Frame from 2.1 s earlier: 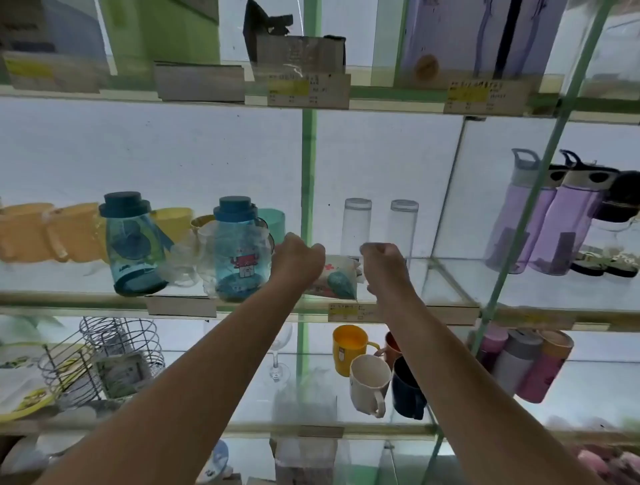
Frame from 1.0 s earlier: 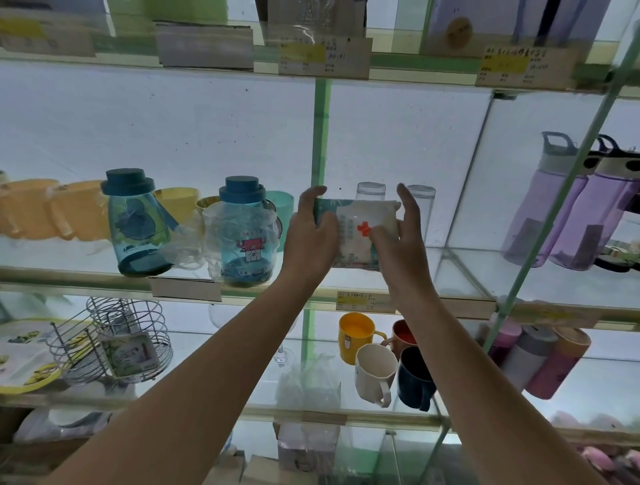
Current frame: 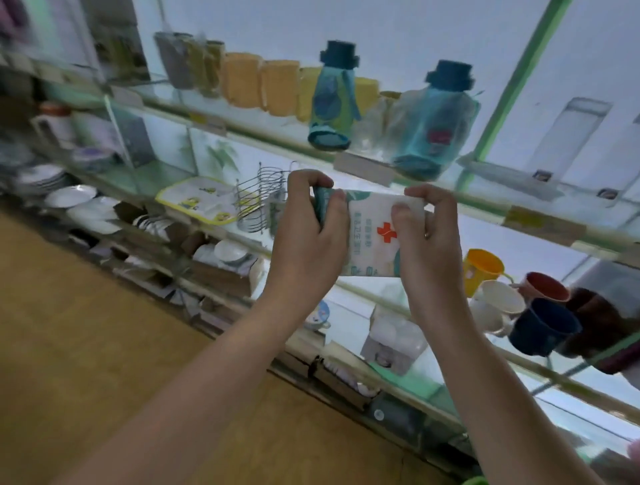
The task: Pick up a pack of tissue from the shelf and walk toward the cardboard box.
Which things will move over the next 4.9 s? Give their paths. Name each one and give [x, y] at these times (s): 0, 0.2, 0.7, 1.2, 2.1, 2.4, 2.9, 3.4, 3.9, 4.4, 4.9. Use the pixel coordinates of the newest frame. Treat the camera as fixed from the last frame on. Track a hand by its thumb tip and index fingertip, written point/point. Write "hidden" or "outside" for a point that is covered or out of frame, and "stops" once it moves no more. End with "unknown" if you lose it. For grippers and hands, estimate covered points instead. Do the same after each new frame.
white and teal tissue pack with red cross: [368, 233] [285, 255] outside outside outside outside outside outside outside outside outside
left hand: [336, 185]/[333, 184] [244, 207]/[240, 206] outside outside outside outside outside outside outside outside outside
right hand: [401, 203]/[406, 192] [317, 219]/[320, 209] [7, 295]/[10, 276] outside outside outside outside outside outside outside outside

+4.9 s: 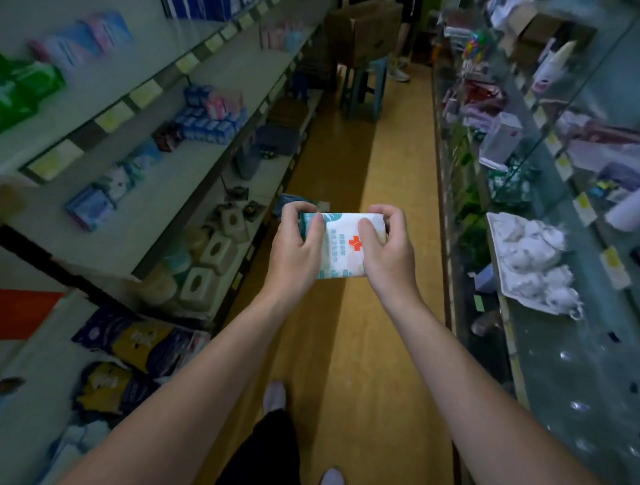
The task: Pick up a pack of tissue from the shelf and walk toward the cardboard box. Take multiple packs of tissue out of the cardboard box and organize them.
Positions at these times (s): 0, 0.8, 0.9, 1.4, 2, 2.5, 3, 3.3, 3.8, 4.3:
white and teal tissue pack with red cross: [342, 245] [307, 83] [310, 80] [322, 87] [305, 140] [309, 199] [311, 217] [313, 221] stops
left hand: [322, 212]/[318, 209] [298, 70]/[296, 71] [301, 68]/[300, 69] [313, 79]/[310, 80] [302, 137]/[299, 133] [310, 203]/[307, 191] [308, 222]/[306, 210] [308, 223]/[309, 213] stops
right hand: [362, 218]/[368, 208] [322, 76]/[326, 72] [324, 74]/[328, 70] [331, 84]/[333, 82] [314, 135]/[315, 131] [316, 193]/[317, 191] [311, 221]/[313, 211] [312, 225]/[315, 216] stops

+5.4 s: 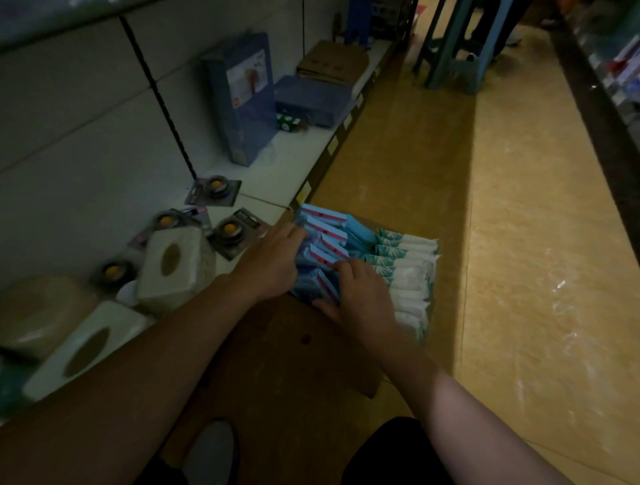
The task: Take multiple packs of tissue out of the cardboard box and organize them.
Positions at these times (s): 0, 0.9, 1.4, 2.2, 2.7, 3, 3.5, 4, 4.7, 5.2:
bunch of blue tissue packs: [318, 274] [316, 272] [313, 274] [344, 285] [373, 279] [393, 278] [389, 277] [394, 284] [392, 257] [377, 247]
left hand: [293, 257]/[306, 234] [295, 247]/[302, 230] [303, 235]/[313, 209] [307, 249]/[313, 209] [314, 270]/[316, 197] [311, 286]/[324, 210] [312, 300]/[333, 224] [378, 298]/[393, 233] [385, 226]/[382, 202] [364, 213]/[368, 210]
right hand: [315, 302]/[335, 268] [310, 291]/[320, 271] [311, 282]/[318, 259] [343, 291]/[354, 254] [372, 286]/[386, 256] [391, 281]/[413, 253] [389, 285]/[410, 258] [397, 297]/[414, 263] [406, 243]/[422, 224] [397, 212]/[402, 216]

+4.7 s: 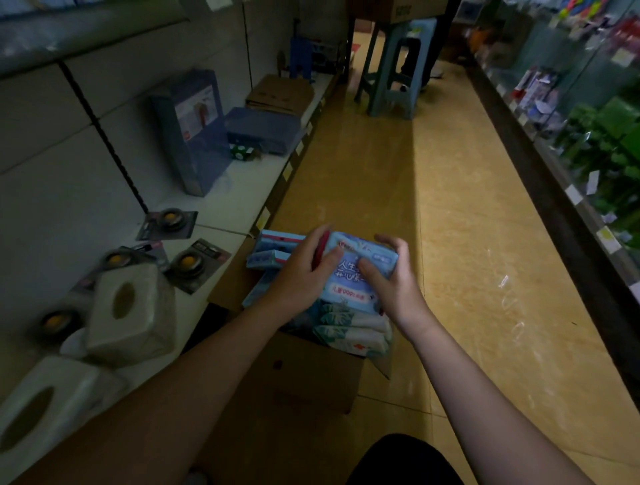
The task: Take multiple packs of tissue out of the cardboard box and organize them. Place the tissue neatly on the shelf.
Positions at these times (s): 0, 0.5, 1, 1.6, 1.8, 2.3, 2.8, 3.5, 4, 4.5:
bunch of blue tissue packs: [353, 272] [341, 265] [306, 223] hidden hidden hidden hidden hidden hidden hidden
left hand: [340, 244]/[336, 223] [320, 234]/[324, 231] [281, 179]/[284, 183] unknown
right hand: [361, 258]/[373, 239] [350, 230]/[355, 233] [320, 180]/[324, 189] outside unknown

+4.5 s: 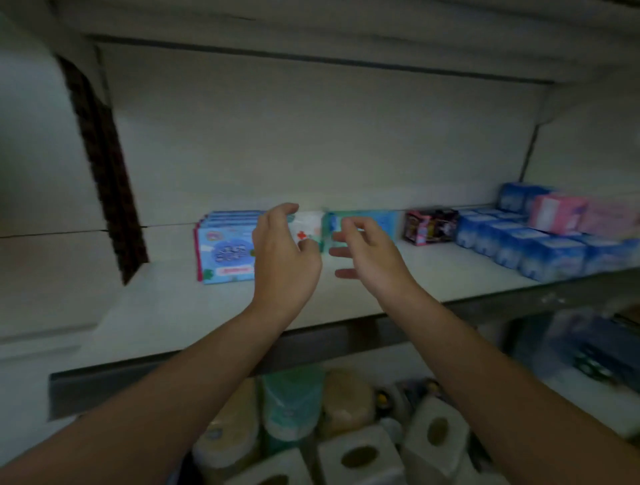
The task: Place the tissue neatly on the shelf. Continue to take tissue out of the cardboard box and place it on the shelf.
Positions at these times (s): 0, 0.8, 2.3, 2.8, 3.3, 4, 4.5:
left hand: [301, 240]/[295, 207] outside outside outside outside outside outside/[635, 404]
right hand: [345, 221]/[338, 224] outside outside outside outside outside outside

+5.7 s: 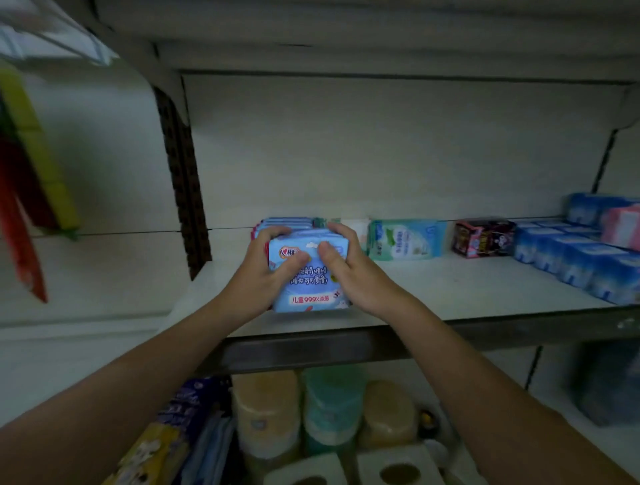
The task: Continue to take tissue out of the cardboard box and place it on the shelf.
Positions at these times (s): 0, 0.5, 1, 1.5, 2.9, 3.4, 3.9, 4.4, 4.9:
bunch of blue tissue packs: [309, 272] [292, 280] [283, 274] [286, 275] hidden hidden hidden hidden hidden
left hand: [303, 255]/[294, 234] [292, 296]/[289, 263] [282, 299]/[281, 259] [269, 253]/[251, 209] outside outside outside outside outside
right hand: [318, 239]/[324, 220] [291, 295]/[312, 238] [282, 291]/[290, 246] [312, 258]/[330, 240] outside outside outside outside outside

